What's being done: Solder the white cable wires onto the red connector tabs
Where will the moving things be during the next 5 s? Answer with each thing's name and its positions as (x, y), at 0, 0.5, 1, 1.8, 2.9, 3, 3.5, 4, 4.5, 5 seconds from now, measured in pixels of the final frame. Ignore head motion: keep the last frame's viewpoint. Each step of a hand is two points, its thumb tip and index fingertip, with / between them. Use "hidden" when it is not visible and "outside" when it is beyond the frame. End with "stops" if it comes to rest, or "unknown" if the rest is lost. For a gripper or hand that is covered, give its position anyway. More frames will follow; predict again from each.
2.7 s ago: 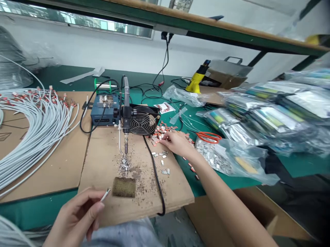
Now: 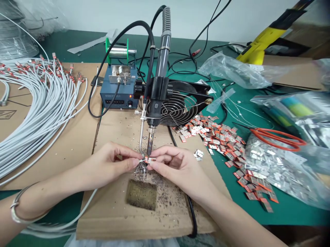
left hand: (143, 162)/(150, 168) (143, 163)/(149, 168) (143, 162)/(151, 168) (147, 162)/(145, 173) (145, 159)/(137, 170) (145, 160)/(139, 170) (144, 161)/(146, 170) (144, 162)/(146, 171) (144, 161)/(147, 167) (145, 161)/(148, 168)

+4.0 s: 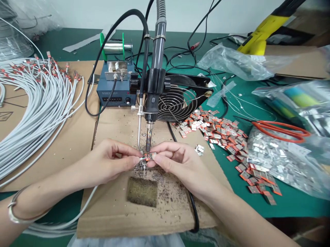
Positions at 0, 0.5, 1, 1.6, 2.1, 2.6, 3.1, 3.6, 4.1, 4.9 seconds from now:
right hand: (150, 157)/(148, 155) (149, 156)/(147, 154) (149, 157)/(148, 154) (150, 157)/(148, 156) (150, 158)/(148, 156) (150, 158)/(148, 155) (141, 166)/(146, 158) (148, 158)/(146, 155) (149, 156)/(147, 154) (150, 157)/(148, 155)

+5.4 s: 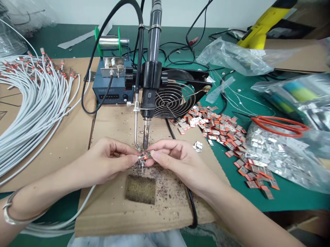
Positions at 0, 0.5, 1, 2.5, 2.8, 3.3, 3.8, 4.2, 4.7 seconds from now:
left hand: (141, 157)/(145, 167) (141, 158)/(143, 164) (142, 157)/(144, 167) (142, 159)/(135, 168) (141, 154)/(135, 164) stops

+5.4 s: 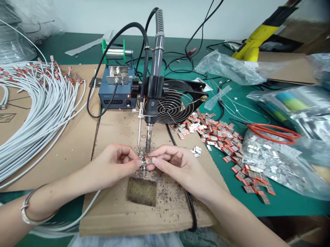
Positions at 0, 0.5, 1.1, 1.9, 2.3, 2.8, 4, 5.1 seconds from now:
right hand: (149, 159)/(148, 158) (150, 156)/(147, 155) (150, 156)/(146, 154) (150, 156)/(147, 155) (150, 157)/(147, 155) (151, 158)/(149, 156) (148, 158)/(146, 157) (147, 166)/(147, 163)

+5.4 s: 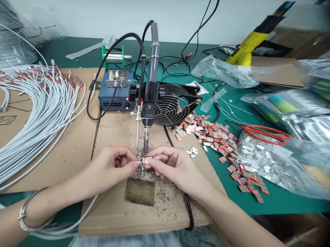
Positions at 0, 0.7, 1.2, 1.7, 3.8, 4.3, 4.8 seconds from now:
white cable: (140, 163) (141, 162) (141, 162) (145, 181) hidden hidden hidden
red connector tab: (147, 161) (149, 160) (149, 160) (155, 177) hidden hidden hidden
left hand: (141, 162)/(138, 169) (141, 162)/(139, 169) (140, 162)/(139, 169) (148, 184)/(143, 190) (41, 187)/(48, 173) (11, 127)/(17, 131) unknown
right hand: (145, 161)/(146, 158) (148, 161)/(148, 158) (148, 161)/(147, 158) (155, 179)/(153, 174) unknown

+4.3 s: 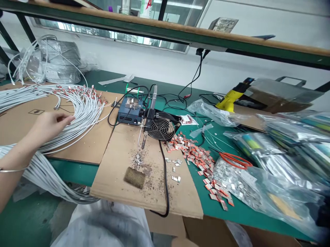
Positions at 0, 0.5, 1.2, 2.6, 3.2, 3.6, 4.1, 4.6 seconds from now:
white cable: hidden (163, 196) (133, 212) (125, 211) (127, 206) (128, 210) (127, 208) (128, 211)
left hand: (75, 117)/(71, 120) (161, 200)/(161, 215) (125, 214)/(134, 211) (124, 210)/(118, 234) (124, 207)/(124, 215) (129, 213)/(128, 220) (128, 212)/(126, 221) (133, 214)/(125, 226)

